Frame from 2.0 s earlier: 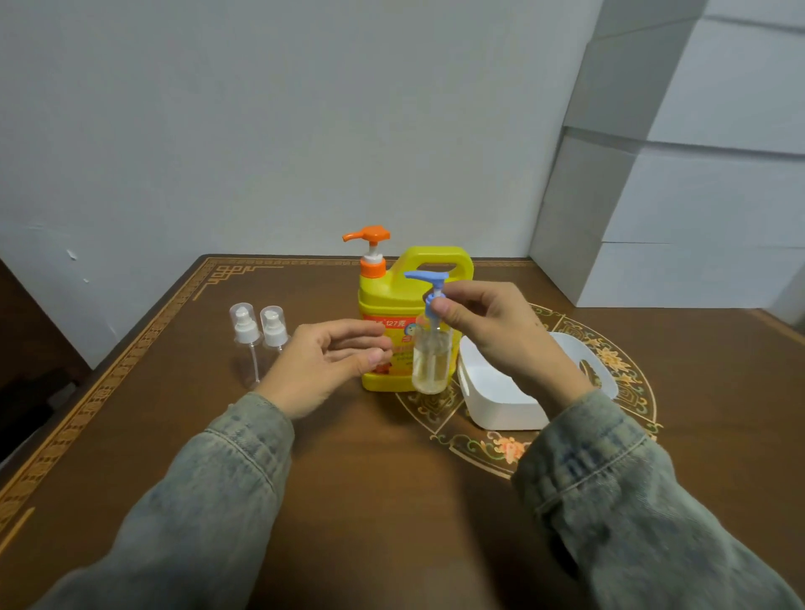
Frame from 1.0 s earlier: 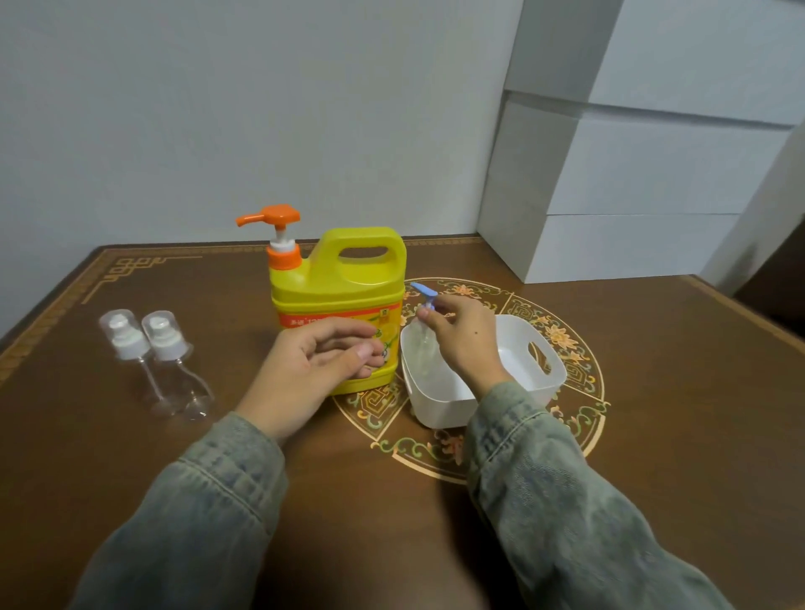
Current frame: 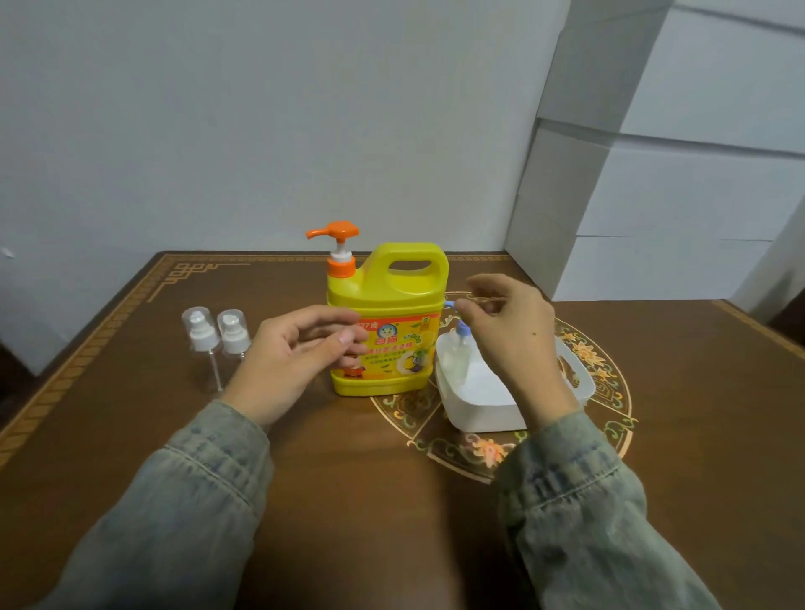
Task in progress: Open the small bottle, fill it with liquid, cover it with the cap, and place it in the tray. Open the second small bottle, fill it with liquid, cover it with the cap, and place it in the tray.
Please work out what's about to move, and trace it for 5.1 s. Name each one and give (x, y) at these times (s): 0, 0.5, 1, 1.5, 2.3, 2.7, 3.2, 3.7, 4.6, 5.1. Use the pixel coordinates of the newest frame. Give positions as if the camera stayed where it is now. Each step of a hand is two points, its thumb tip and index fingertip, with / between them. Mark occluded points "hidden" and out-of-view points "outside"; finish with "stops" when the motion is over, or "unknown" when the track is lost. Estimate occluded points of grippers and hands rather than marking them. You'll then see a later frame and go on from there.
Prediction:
small clear plastic bottle: (241, 360) (241, 360) (234, 379) (272, 396) (305, 407) (310, 410) (290, 411) (281, 426) (285, 427) (278, 422)
white pump top with dip tube: (235, 340) (235, 340) (233, 337) (292, 328) (308, 348) (308, 354) (308, 343) (294, 357) (307, 364) (304, 358)
small clear plastic cap: (231, 322) (231, 322) (232, 321) (299, 307) (371, 388) (378, 433) stops
left hand: (348, 336)/(358, 319) (175, 370)/(188, 344) (145, 366)/(154, 343) (288, 398)/(281, 354) (317, 414)/(315, 379) (322, 412)/(313, 371) (310, 415)/(305, 369) (297, 430)/(299, 374) (300, 436)/(297, 383) (293, 424)/(291, 379)
right hand: (462, 296)/(469, 277) (237, 368)/(241, 341) (216, 342)/(226, 311) (271, 332)/(291, 304) (357, 406)/(361, 376) (368, 440)/(370, 412) (276, 347)/(316, 346) (270, 373)/(301, 312) (285, 380)/(309, 325) (298, 371)/(311, 338)

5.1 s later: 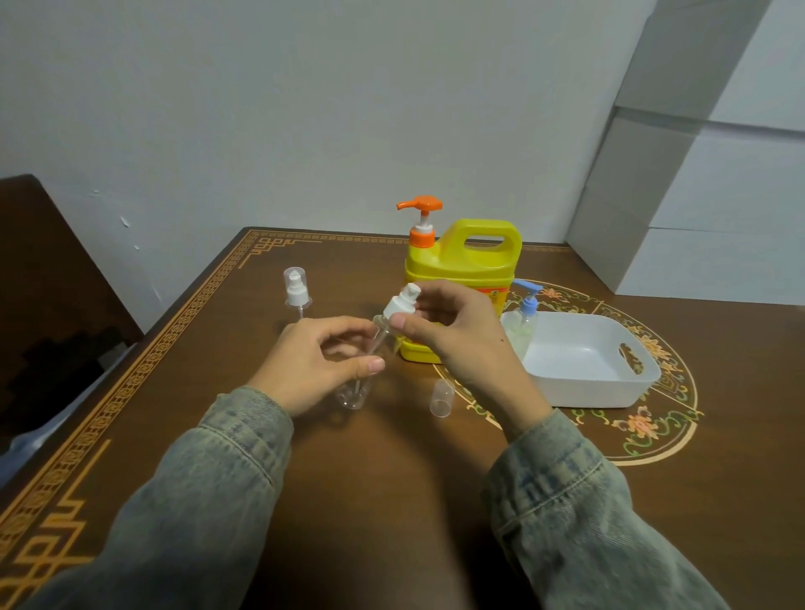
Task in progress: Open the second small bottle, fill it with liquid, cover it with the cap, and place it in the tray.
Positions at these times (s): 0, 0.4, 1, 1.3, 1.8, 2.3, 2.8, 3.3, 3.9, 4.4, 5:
small clear plastic bottle: (365, 366) (361, 365) (342, 338) (346, 341) (354, 368) (359, 321) (377, 252) (374, 237) (372, 232) stops
white pump top with dip tube: (401, 306) (428, 272) (402, 360) (398, 393) (402, 400) (392, 400) stops
left hand: (381, 366)/(380, 329) (363, 370)/(371, 339) (340, 350)/(346, 314) (345, 353)/(351, 316) (352, 380)/(358, 347) (359, 330)/(361, 297) (397, 253)/(390, 238) (392, 239)/(382, 214) (385, 241)/(382, 213) (385, 232)/(385, 209) (385, 231)/(380, 203)
right hand: (391, 319)/(402, 293) (428, 282)/(438, 255) (394, 359)/(400, 349) (394, 379)/(401, 365) (396, 380)/(412, 373) (432, 287)/(433, 287) (422, 215)/(416, 197) (426, 216)/(420, 204) (434, 223)/(422, 218) (427, 221)/(423, 210) (429, 219)/(422, 202)

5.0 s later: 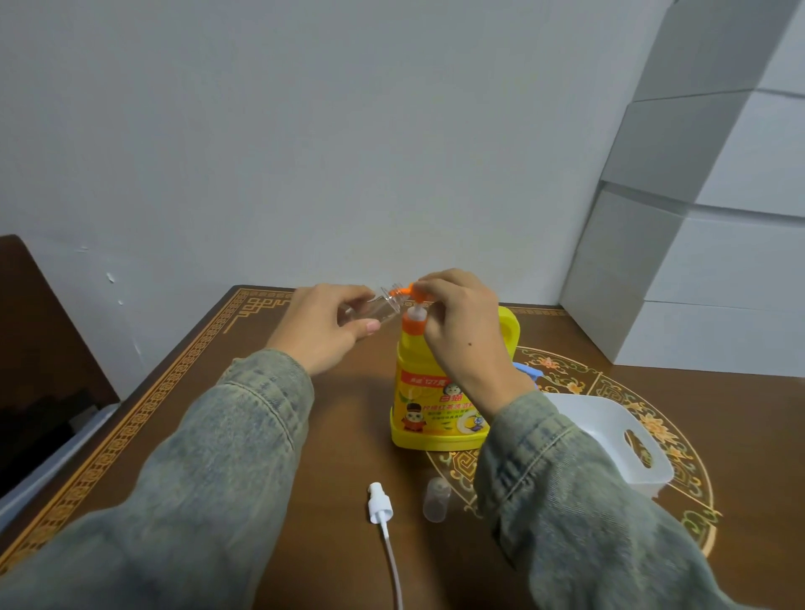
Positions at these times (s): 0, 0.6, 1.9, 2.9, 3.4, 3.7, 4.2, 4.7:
small clear plastic bottle: (364, 316) (363, 316) (365, 317) (367, 332) (368, 334) (368, 327) (367, 342) (365, 336)
left hand: (377, 320)/(373, 289) (375, 322)/(372, 295) (372, 320)/(373, 302) (374, 333)/(374, 307) (374, 336)/(376, 308) (373, 324)/(373, 300) (375, 339)/(373, 310) (371, 334)/(370, 306)
right hand: (423, 306)/(416, 289) (424, 309)/(417, 294) (425, 311)/(420, 299) (425, 317)/(418, 314) (426, 318)/(418, 310) (427, 309)/(414, 290) (425, 316)/(417, 316) (425, 316)/(419, 310)

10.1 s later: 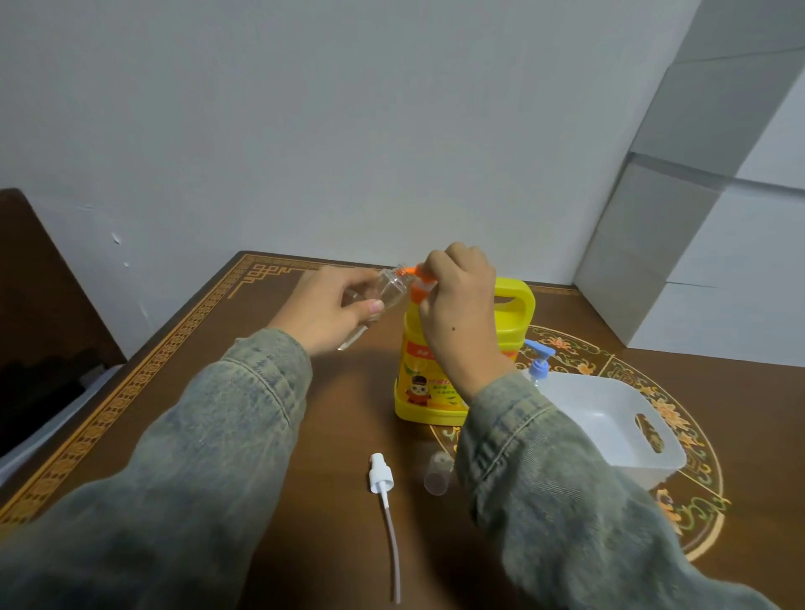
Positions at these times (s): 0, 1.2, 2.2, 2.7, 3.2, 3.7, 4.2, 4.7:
right hand: (430, 289)/(429, 285) (432, 283)/(431, 268) (433, 292)/(431, 285) (435, 282)/(431, 268) (435, 279)/(430, 269) (438, 294)/(430, 289) (439, 282)/(431, 269) (438, 298)/(429, 291)

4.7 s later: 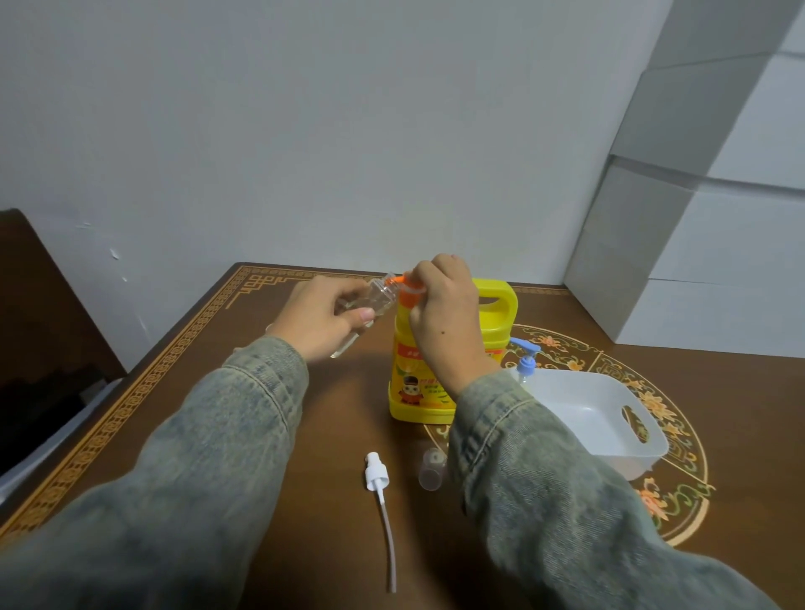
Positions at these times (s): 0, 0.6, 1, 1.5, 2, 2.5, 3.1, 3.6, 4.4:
small clear plastic bottle: (361, 314) (365, 307) (368, 308) (369, 312) (375, 321) (358, 353) (315, 436) (323, 451) (367, 448)
white pump top with dip tube: (376, 475) (376, 475) (376, 475) (376, 475) (376, 475) (376, 475) (374, 471) (372, 468) (424, 319)
left hand: (369, 311)/(368, 285) (373, 303)/(373, 277) (378, 311)/(383, 291) (373, 311)/(375, 288) (383, 318)/(379, 298) (360, 356)/(357, 326) (320, 445)/(319, 405) (327, 461)/(327, 420) (372, 457)/(375, 416)
right hand: (426, 300)/(416, 293) (425, 284)/(415, 268) (428, 283)/(415, 262) (427, 287)/(415, 260) (427, 295)/(410, 264) (412, 350)/(404, 326) (365, 453)/(379, 446) (364, 458)/(380, 464) (429, 313)/(438, 302)

